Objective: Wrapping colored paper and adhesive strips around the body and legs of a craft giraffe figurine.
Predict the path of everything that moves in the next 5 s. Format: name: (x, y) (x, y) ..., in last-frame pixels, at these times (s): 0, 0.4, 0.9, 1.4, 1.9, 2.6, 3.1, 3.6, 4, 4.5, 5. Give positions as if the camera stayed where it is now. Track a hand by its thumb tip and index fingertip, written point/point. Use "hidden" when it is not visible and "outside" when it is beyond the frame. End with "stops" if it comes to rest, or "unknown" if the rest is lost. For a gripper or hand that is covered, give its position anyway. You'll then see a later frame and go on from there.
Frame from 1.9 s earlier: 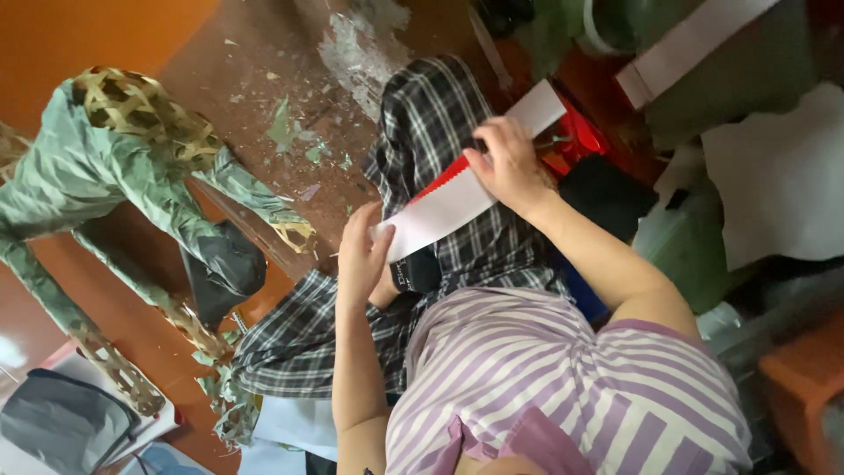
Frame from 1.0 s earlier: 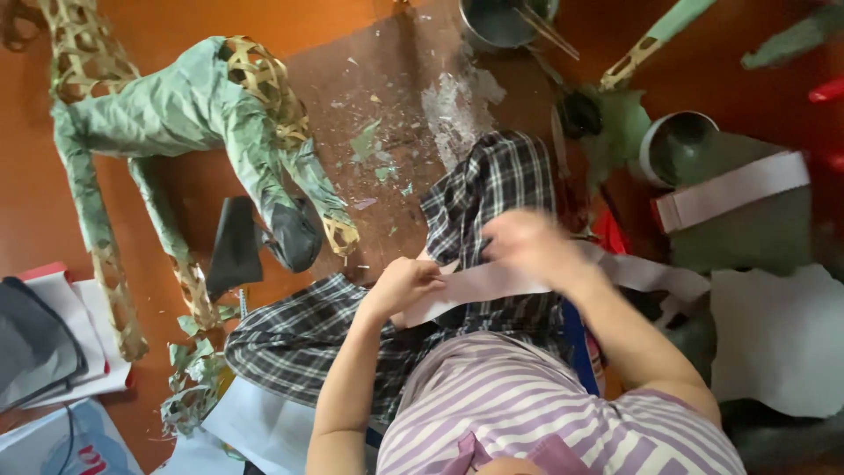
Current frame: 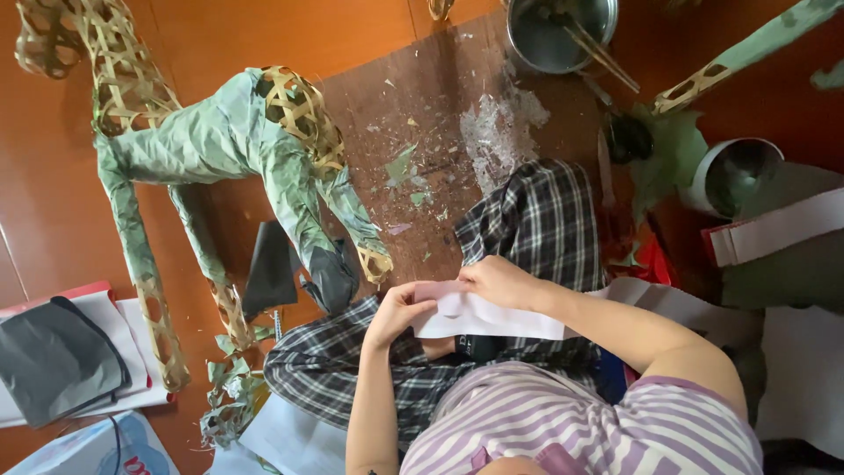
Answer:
red paper strip with white back: (527, 317) (556, 128) (553, 103) (464, 180) (406, 239) (420, 219) (427, 212) (425, 212) (408, 220) (403, 234) (346, 248)
red paper strip with white back: (521, 321) (512, 312) (505, 307) (459, 327) stops
remaining white-backed paper strips with serrated edge: (521, 321) (512, 312) (505, 307) (459, 327) stops
left hand: (434, 306)/(439, 290) (432, 304)/(438, 291) (429, 302)/(432, 289) (350, 307)/(351, 297) (321, 289)/(342, 270) (340, 267)/(353, 268) (356, 271)/(354, 264) (380, 258)/(365, 247) (368, 256)/(366, 245) (358, 282)/(304, 280) (375, 224)/(366, 192)
right hand: (461, 288)/(461, 283) (543, 67)/(545, 69) (519, 45)/(513, 45) (449, 153)/(434, 134) (362, 279)/(337, 276) (402, 239)/(400, 233) (397, 245)/(401, 241) (405, 253)/(405, 271) (363, 240)/(365, 250) (355, 239)/(343, 253) (365, 247)/(365, 229)

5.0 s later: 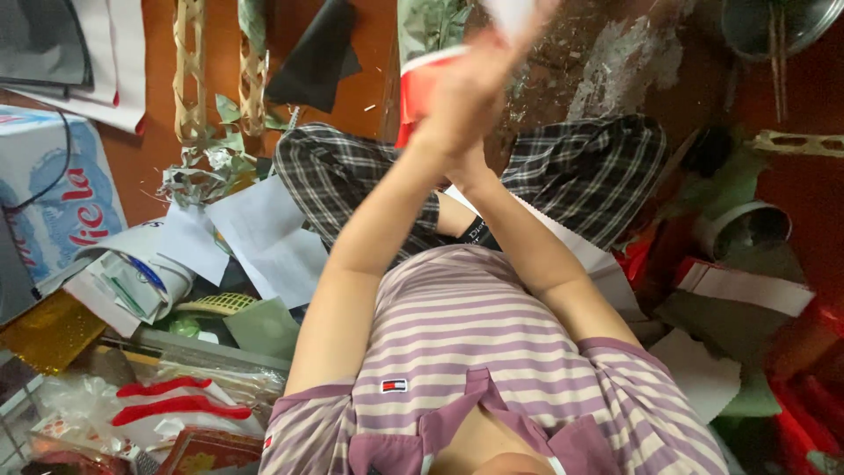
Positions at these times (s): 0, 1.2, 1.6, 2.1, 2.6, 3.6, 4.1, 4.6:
red paper strip with white back: (429, 86) (488, 98) (481, 90) (421, 116) (438, 89) (480, 91) (476, 82) (447, 102)
left hand: (492, 79)/(521, 31) (452, 117)/(419, 84) (436, 100)/(429, 79) (415, 111)/(342, 68) (507, 74)/(549, 26) (463, 106)/(417, 62) (452, 100)/(412, 54) (466, 103)/(409, 37)
right hand: (438, 100)/(448, 78) (501, 101)/(500, 87) (419, 67)/(422, 83) (422, 80)/(418, 87) (422, 127)/(458, 75) (553, 72)/(556, 66) (438, 84)/(462, 62) (475, 28)/(427, 28)

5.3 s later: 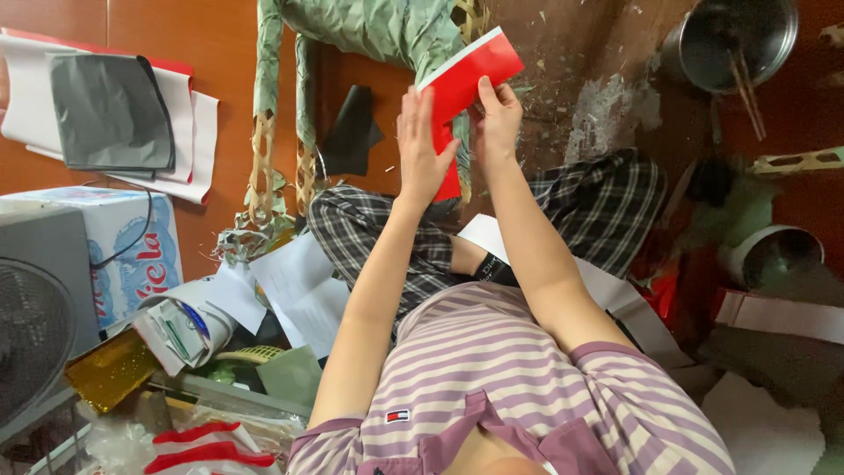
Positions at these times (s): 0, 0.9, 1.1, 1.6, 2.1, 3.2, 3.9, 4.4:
woven bamboo giraffe figure covered in green paper: (369, 29) (369, 29) (369, 29) (369, 29) (364, 24) (400, 27) (483, 41) (483, 41)
red paper strip with white back: (455, 99) (439, 124) (439, 125) (437, 132) (443, 129) (466, 111) (602, 40) (602, 40)
left hand: (456, 141)/(426, 89) (455, 150)/(423, 106) (456, 150)/(419, 108) (458, 150)/(427, 108) (456, 169)/(441, 139) (279, 199)/(277, 184) (365, 143)/(360, 136) (368, 151)/(368, 151)
right hand: (486, 77)/(483, 83) (464, 77)/(466, 83) (465, 78)/(506, 51) (447, 74)/(499, 37) (472, 40)/(490, 24) (472, 164)/(471, 142) (656, 142)/(647, 129) (677, 150)/(661, 135)

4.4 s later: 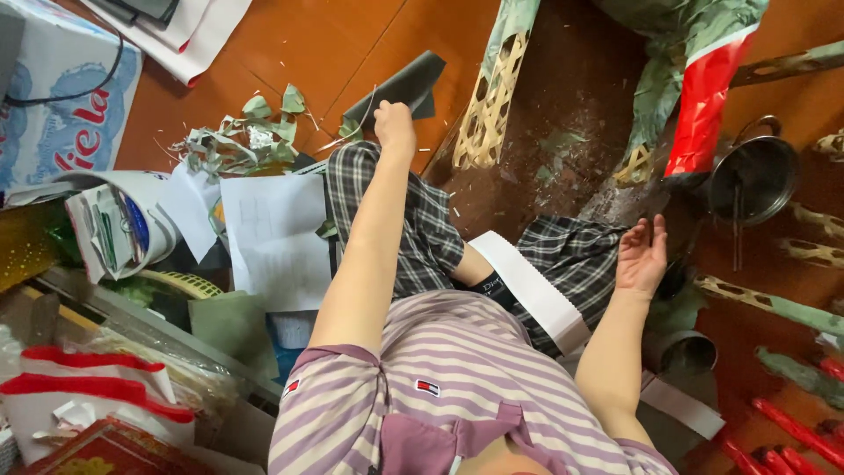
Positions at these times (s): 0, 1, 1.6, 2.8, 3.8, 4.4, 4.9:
small dark grey paper piece: (402, 90) (457, 195) (479, 167) (489, 141) (511, 150) (506, 140) (499, 145)
left hand: (398, 117)/(397, 117) (411, 213)/(429, 195) (445, 165)/(462, 169) (472, 140)/(477, 136) (495, 132)/(473, 90) (492, 129)/(487, 110) (491, 122)/(495, 111)
right hand: (669, 232)/(661, 215) (475, 202)/(473, 191) (501, 169)/(503, 152) (485, 133)/(493, 123) (539, 161)/(533, 148) (491, 135)/(498, 134) (489, 124)/(493, 115)

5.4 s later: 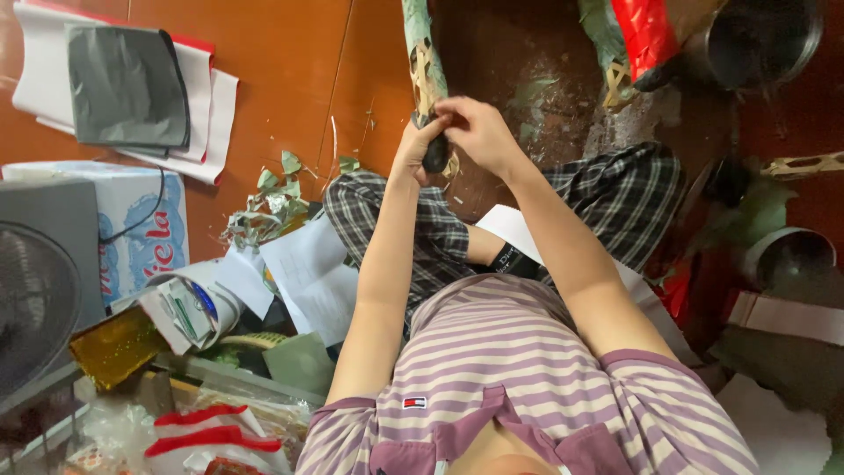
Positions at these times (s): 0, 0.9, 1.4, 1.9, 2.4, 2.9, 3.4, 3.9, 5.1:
red paper strip with white back: (517, 231) (574, 250) (695, 184) (812, 171) (735, 106) (604, 118) (522, 96) (523, 98) (520, 87)
small dark grey paper piece: (434, 149) (424, 155) (426, 156) (435, 151) (435, 146) (447, 132) (447, 139) stops
left hand: (446, 114)/(444, 109) (437, 122)/(439, 125) (436, 124)/(441, 111) (444, 118)/(448, 104) (440, 115)/(449, 110) (436, 89)/(456, 96) (402, 119)/(421, 117) (413, 113)/(420, 119) (456, 111)/(441, 98)
right hand: (452, 130)/(437, 112) (545, 210)/(541, 206) (669, 150)/(671, 151) outside/(777, 0) (741, 19)/outside (492, 111)/(478, 86) (446, 140)/(427, 115) (474, 124)/(473, 137) (470, 112)/(466, 131)

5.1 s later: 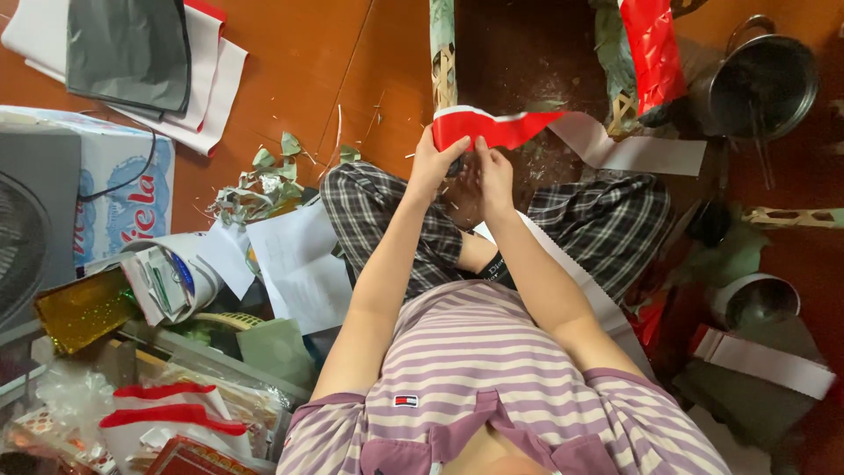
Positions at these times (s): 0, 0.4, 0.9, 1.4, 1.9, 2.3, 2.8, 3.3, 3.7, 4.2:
red paper strip with white back: (534, 127) (542, 129) (517, 167) (408, 59) (469, 103) (502, 130) (505, 137) (441, 148) (438, 71) (455, 115)
small dark grey paper piece: (454, 168) (445, 177) (430, 193) (406, 219) stops
left hand: (467, 138)/(453, 123) (452, 137)/(461, 129) (454, 163)/(432, 138) (457, 85)/(452, 54) (451, 150)/(430, 133) (454, 160)/(432, 142) (462, 161)/(439, 138) (421, 134)/(357, 113) (482, 79)/(512, 18) (436, 134)/(422, 119)
right hand: (480, 139)/(473, 157) (457, 135)/(481, 107) (443, 151)/(443, 138) (440, 169)/(446, 136) (462, 138)/(456, 140) (556, 122)/(541, 122) (436, 131)/(439, 139) (441, 120)/(429, 118) (425, 153)/(435, 130) (459, 123)/(456, 131)

